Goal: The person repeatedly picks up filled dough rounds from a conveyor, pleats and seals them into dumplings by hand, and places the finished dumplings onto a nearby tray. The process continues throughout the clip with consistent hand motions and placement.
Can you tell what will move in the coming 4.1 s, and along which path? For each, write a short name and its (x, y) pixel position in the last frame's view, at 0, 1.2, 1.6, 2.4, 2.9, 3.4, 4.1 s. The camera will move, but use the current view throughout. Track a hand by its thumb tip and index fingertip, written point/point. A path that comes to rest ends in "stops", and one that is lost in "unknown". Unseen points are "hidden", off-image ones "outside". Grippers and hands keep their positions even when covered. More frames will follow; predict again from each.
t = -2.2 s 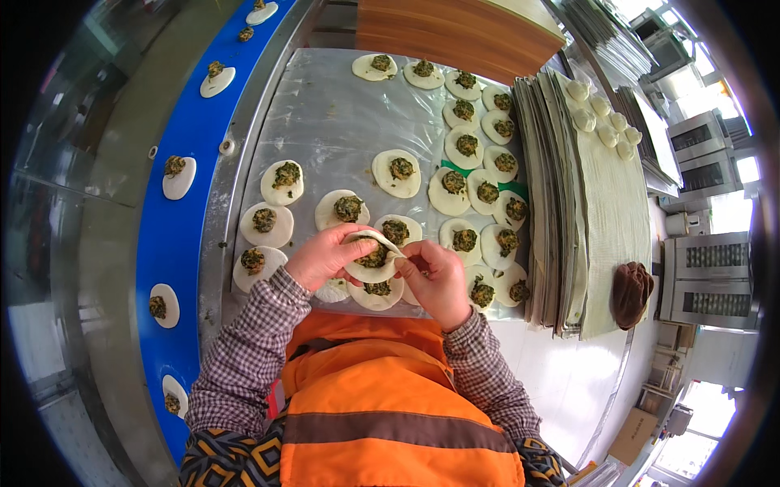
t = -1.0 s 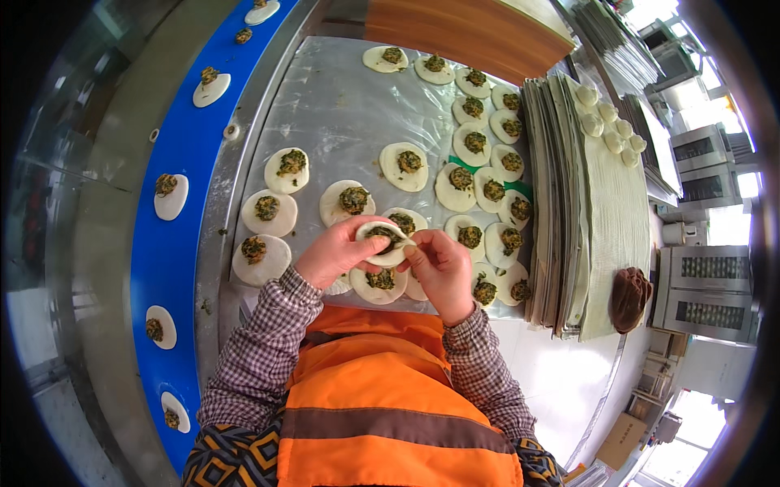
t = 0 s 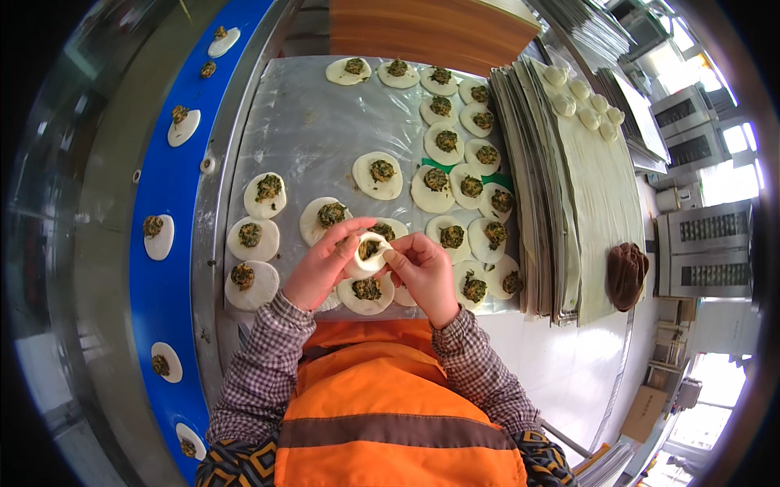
filled dough dumpling: (370, 252) (354, 267) (354, 270) (355, 284) (315, 245) (317, 222) (358, 274)
left hand: (353, 232)/(372, 228) (350, 244)/(365, 246) (361, 253)/(367, 248) (349, 227)/(379, 272) (289, 206)/(327, 223) (287, 187)/(325, 203) (323, 219)/(369, 250)
right hand: (384, 255)/(384, 251) (373, 272)/(376, 257) (375, 276)/(375, 260) (371, 299)/(368, 283) (383, 207)/(383, 195) (380, 199)/(383, 197) (369, 291)/(372, 265)

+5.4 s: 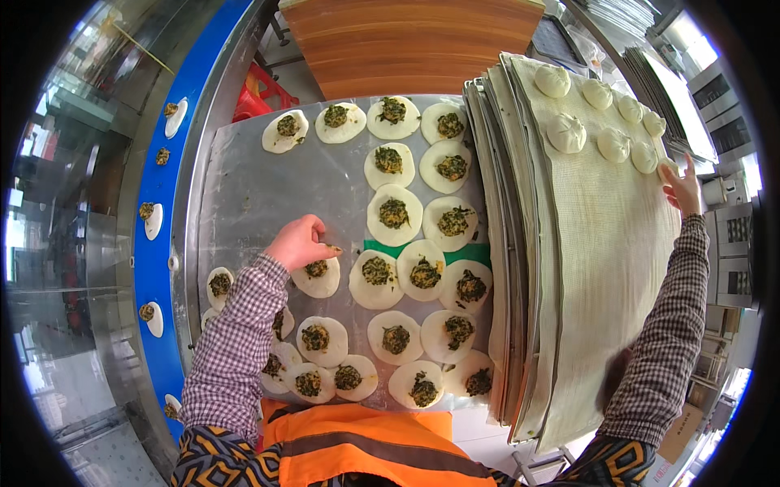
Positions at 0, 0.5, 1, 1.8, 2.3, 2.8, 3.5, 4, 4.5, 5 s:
filled dough dumpling: (316, 273) (317, 276) (258, 332) (272, 375) (280, 377) (277, 375) (285, 377) (282, 383) (288, 380) (272, 390)
left hand: (335, 254)/(320, 238) (323, 276)/(324, 251) (278, 312)/(292, 285) (298, 360)/(313, 331) (309, 358)/(322, 331) (307, 360)/(321, 337) (309, 364)/(326, 348) (308, 364)/(325, 351) (310, 363)/(326, 349) (280, 356)/(310, 346)
right hand: (664, 162)/(678, 153) (659, 226)/(666, 185) (304, 313)/(310, 300) (312, 351)/(315, 344) (309, 359)/(310, 350) (317, 358)/(315, 350) (316, 371)/(318, 363) (317, 373)/(315, 362) (315, 377)/(316, 370) (308, 374)/(310, 366)

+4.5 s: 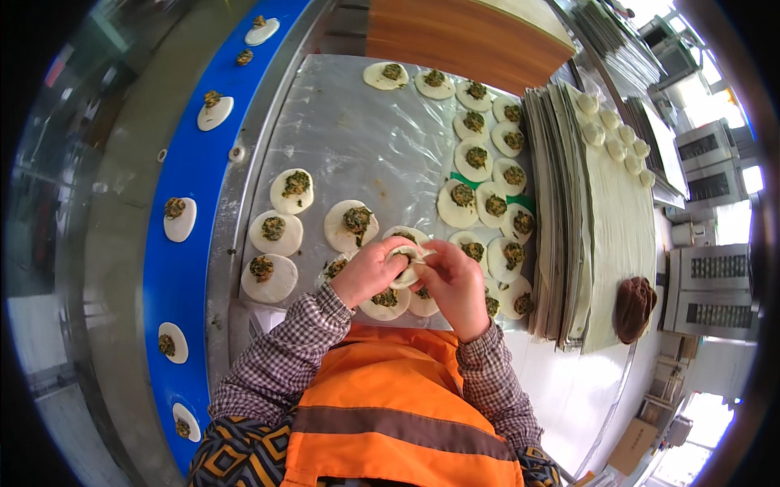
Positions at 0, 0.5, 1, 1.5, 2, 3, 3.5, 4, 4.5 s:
filled dough dumpling: (406, 263) (397, 263) (385, 259) (386, 266) (390, 267) (373, 305) (372, 278) (389, 279) (398, 309)
left hand: (403, 264)/(413, 255) (399, 239)/(416, 240) (373, 218)/(397, 256) (379, 236)/(396, 244) (398, 250)/(405, 254) (371, 248)/(406, 294) (352, 238)/(382, 269) (379, 229)/(405, 269) (394, 251)/(423, 296)
right hand: (419, 270)/(421, 262) (417, 264)/(417, 258) (407, 267)/(411, 254) (405, 270)/(408, 257) (405, 278)/(413, 265) (391, 326)/(390, 308) (447, 291)/(451, 284) (442, 289)/(443, 284) (414, 323)/(424, 309)

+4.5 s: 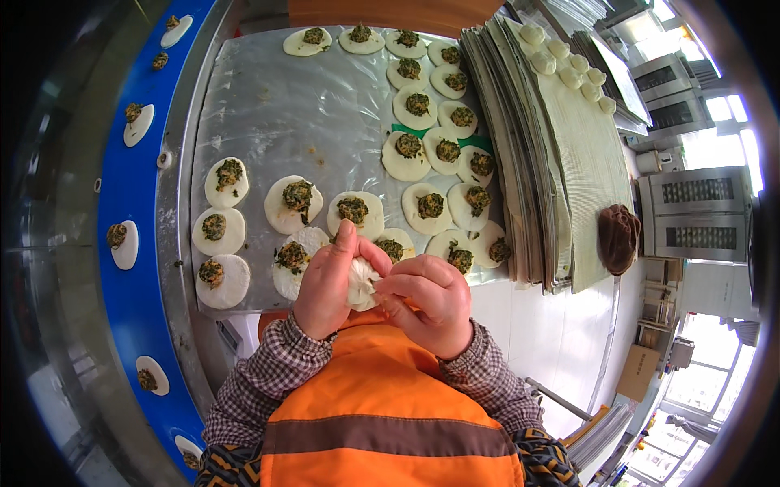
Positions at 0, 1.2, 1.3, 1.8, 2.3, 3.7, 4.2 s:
filled dough dumpling: (361, 284) (560, 103) stops
filled dough dumpling: (308, 41) (302, 57) (302, 57) (311, 49) (340, 164) (363, 246) (365, 231)
left hand: (336, 220)/(382, 264) (307, 46)/(279, 47) (310, 50)/(283, 51) (319, 55)/(308, 41) (347, 150)/(358, 136) (366, 255)/(377, 232) (370, 246)/(373, 214)
right hand: (378, 297)/(384, 279) (572, 137)/(592, 110) (582, 153)/(600, 124) (553, 186)/(561, 161) (367, 141)/(362, 153) (385, 241)/(386, 227) (393, 231)/(398, 218)

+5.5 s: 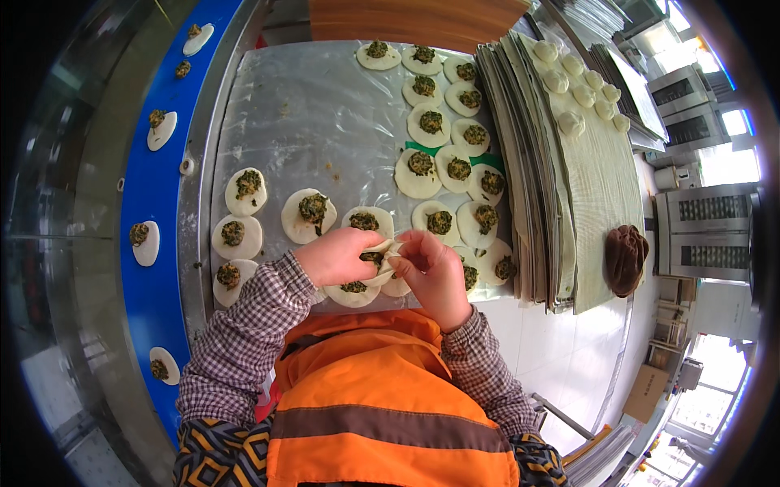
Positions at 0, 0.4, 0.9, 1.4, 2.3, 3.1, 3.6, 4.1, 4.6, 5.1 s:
filled dough dumpling: (379, 261) (378, 246) (379, 242) (385, 233) (375, 238) (373, 244) (373, 249) (370, 256) (358, 269) (358, 233)
left hand: (370, 272)/(385, 249) (376, 247)/(386, 227) (374, 238)/(387, 225) (378, 231)/(390, 214) (354, 207)/(384, 216) (361, 212)/(390, 227) (374, 229)/(391, 235) (368, 220)/(385, 233) (358, 199)/(390, 256) (380, 231)/(372, 227)
right hand: (397, 259)/(401, 250) (397, 252)/(401, 244) (395, 251)/(401, 240) (402, 239)/(402, 236) (398, 241)/(401, 233) (393, 253)/(398, 242) (392, 260)/(396, 249) (384, 267)/(387, 250) (383, 286)/(374, 270) (384, 246)/(384, 220)

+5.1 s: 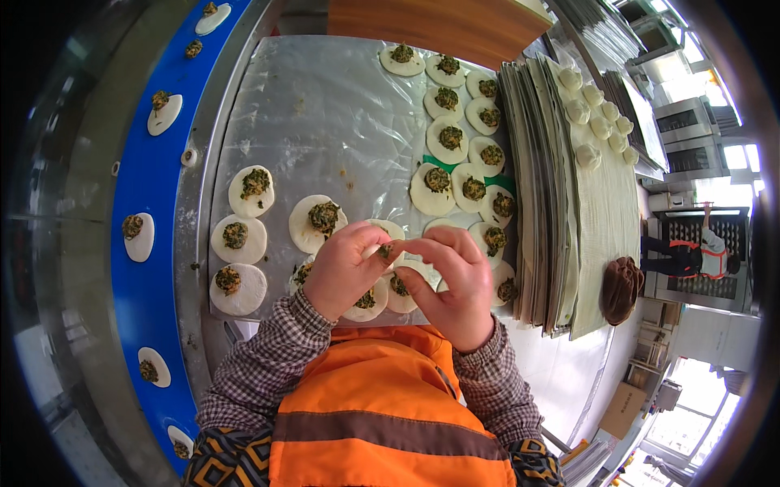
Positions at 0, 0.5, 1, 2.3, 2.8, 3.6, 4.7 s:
filled dough dumpling: (378, 253) (372, 263) (366, 295) (486, 266) (615, 169) stops
filled dough dumpling: (402, 58) (402, 58) (402, 58) (402, 58) (402, 58) (409, 61) (374, 273)
left hand: (398, 251)/(389, 245) (396, 269)/(384, 256) (337, 223)/(390, 266) (483, 191)/(499, 202) (381, 68)/(376, 82) (406, 71)/(391, 54) (382, 259)/(388, 230)
right hand: (406, 270)/(412, 246) (409, 251)/(411, 246) (384, 293)/(384, 280) (480, 304)/(505, 239) (607, 174)/(615, 162) (608, 245)/(620, 222) (408, 248)/(409, 236)

